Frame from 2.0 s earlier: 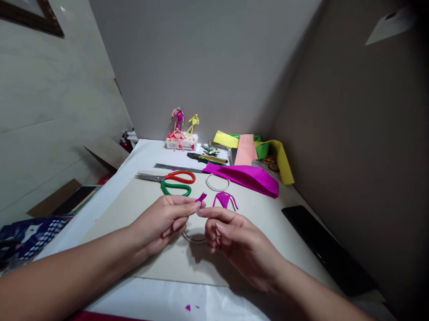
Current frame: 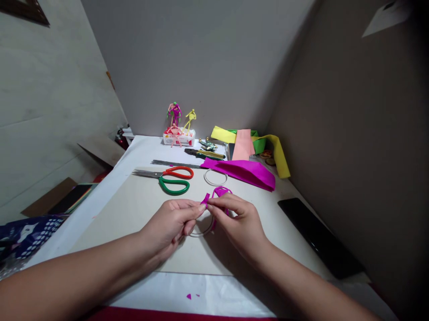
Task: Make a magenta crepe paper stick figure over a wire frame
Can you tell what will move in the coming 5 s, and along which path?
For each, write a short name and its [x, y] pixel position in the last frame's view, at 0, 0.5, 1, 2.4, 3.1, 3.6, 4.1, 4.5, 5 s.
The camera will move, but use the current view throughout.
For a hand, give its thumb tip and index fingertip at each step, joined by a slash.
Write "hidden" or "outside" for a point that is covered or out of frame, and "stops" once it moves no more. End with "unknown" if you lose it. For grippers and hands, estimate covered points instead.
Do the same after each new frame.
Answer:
small magenta crepe paper strip: [206, 201] [210, 202] [210, 205] [211, 206] [211, 206] [216, 211] [217, 213] stops
left hand: [207, 204]/[207, 214] [210, 206]/[214, 216] [209, 211]/[212, 221] [210, 210]/[214, 213] [211, 207]/[210, 218] [211, 214]/[214, 222] [207, 219]/[208, 224] [212, 219]/[212, 227] [212, 218]/[207, 226]
right hand: [210, 205]/[205, 203] [220, 207]/[214, 209] [214, 209]/[215, 212] [209, 210]/[214, 216] [209, 212]/[209, 203] [214, 215]/[207, 211] [213, 217]/[214, 216] [216, 216]/[213, 218] [211, 217]/[209, 215]

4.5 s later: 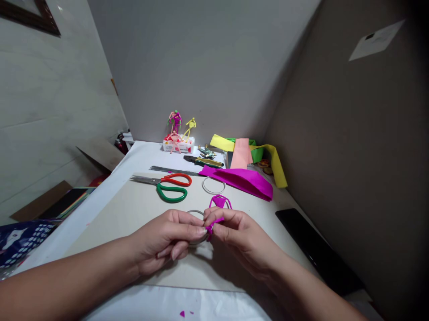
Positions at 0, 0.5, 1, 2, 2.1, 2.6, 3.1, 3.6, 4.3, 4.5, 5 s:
left hand: [209, 230]/[209, 239] [209, 229]/[204, 237] [209, 230]/[205, 240] [206, 224]/[195, 237] [207, 225]/[195, 238] [207, 227]/[202, 237] [205, 225]/[198, 238] [205, 232]/[194, 241] [203, 226]/[194, 235] [201, 224]/[193, 234] [202, 228]/[196, 236]
right hand: [212, 228]/[209, 229] [208, 229]/[206, 226] [205, 230]/[204, 223] [211, 230]/[207, 231] [211, 231]/[207, 232] [212, 230]/[207, 233] [212, 229]/[208, 235] [216, 230]/[212, 236] [211, 232]/[204, 223] [223, 231]/[211, 224] [216, 233]/[215, 236]

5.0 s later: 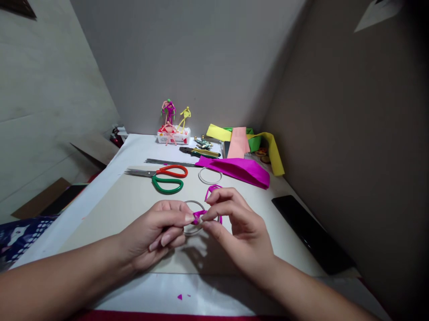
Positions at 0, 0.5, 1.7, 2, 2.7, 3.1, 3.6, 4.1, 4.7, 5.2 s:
small magenta crepe paper strip: [198, 217] [199, 212] [204, 212] [202, 211] [198, 218] [199, 225] [200, 235] [196, 220] [194, 219] [193, 217]
left hand: [194, 216]/[187, 225] [193, 215]/[190, 223] [199, 220]/[206, 220] [202, 219]/[208, 213] [202, 222]/[190, 230] [202, 230]/[192, 236] [201, 240]/[190, 244] [201, 228]/[189, 236] [193, 219]/[185, 228] [198, 219]/[188, 230]
right hand: [207, 221]/[205, 223] [196, 224]/[198, 210] [210, 213]/[201, 211] [206, 209]/[204, 211] [204, 213]/[207, 218] [201, 219]/[207, 226] [202, 229]/[206, 236] [199, 218]/[202, 221] [203, 233]/[189, 214] [209, 230]/[195, 220]

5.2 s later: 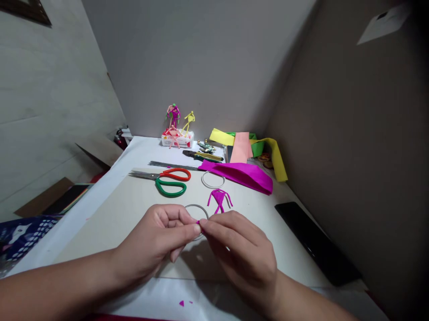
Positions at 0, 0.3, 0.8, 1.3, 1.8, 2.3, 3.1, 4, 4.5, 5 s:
small magenta crepe paper strip: [198, 223] [199, 222] [207, 218] [205, 225] [203, 223] [204, 221] [191, 204] [183, 231] [189, 245] [189, 248]
thin white tape roll: [194, 222] [194, 222] [194, 222] [194, 222] [194, 222] [194, 222] [192, 225] [190, 208] [197, 218] [194, 220]
left hand: [203, 225]/[193, 236] [198, 221]/[195, 233] [194, 229]/[209, 225] [208, 229]/[209, 238] [208, 224]/[202, 233] [210, 228]/[211, 240] [194, 202]/[185, 218] [182, 226]/[188, 235] [186, 252]/[178, 255] [187, 249]/[181, 255]
right hand: [214, 237]/[200, 226] [211, 235]/[200, 221] [211, 220]/[206, 220] [203, 228]/[201, 224] [204, 227]/[200, 219] [206, 223]/[210, 222] [197, 238]/[192, 242] [205, 225]/[196, 222] [207, 224]/[210, 192] [205, 225]/[210, 221]

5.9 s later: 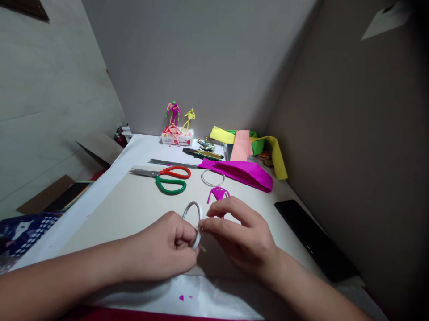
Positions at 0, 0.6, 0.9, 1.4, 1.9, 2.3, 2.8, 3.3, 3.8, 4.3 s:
small magenta crepe paper strip: [191, 250] [188, 252] [186, 253] [176, 205] [178, 212] [183, 224] [190, 230] [193, 232] [195, 233] [197, 237]
thin white tape roll: [192, 226] [197, 235] [197, 227] [193, 221] stops
left hand: [189, 256]/[185, 268] [187, 267]/[188, 275] [186, 248]/[194, 255] [180, 201]/[196, 194] [181, 209]/[197, 209] [187, 221]/[203, 221] [189, 229]/[213, 218] [192, 229]/[212, 217] [197, 234]/[212, 217] [194, 240]/[214, 220]
right hand: [216, 225]/[200, 229] [213, 209]/[217, 218] [212, 213]/[210, 191] [206, 217]/[201, 197] [205, 218]/[194, 200] [210, 215]/[203, 215] [207, 211]/[207, 209] [208, 212]/[217, 205] [211, 218]/[215, 218] [213, 215]/[216, 221]

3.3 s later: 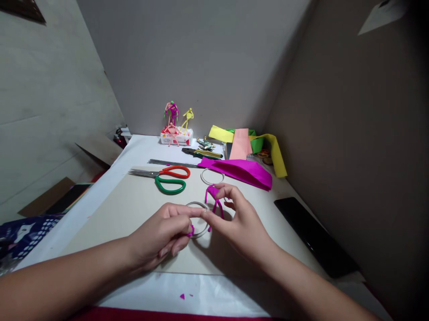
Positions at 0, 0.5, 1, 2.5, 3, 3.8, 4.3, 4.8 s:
small magenta crepe paper strip: [192, 231] [194, 231] [196, 235] [202, 219] [203, 219] [202, 215] [199, 215] [199, 217]
left hand: [191, 228]/[211, 215] [196, 232]/[211, 216] [193, 239]/[213, 218] [201, 221]/[191, 240] [203, 224]/[207, 231] [206, 217]/[200, 228] [206, 220]/[205, 233] [203, 218]/[204, 234]
right hand: [207, 210]/[215, 204] [210, 217]/[214, 217] [211, 214]/[214, 219] [203, 217]/[223, 201] [210, 220]/[221, 205] [203, 217]/[220, 193] [207, 220]/[220, 198] [205, 216]/[216, 193]

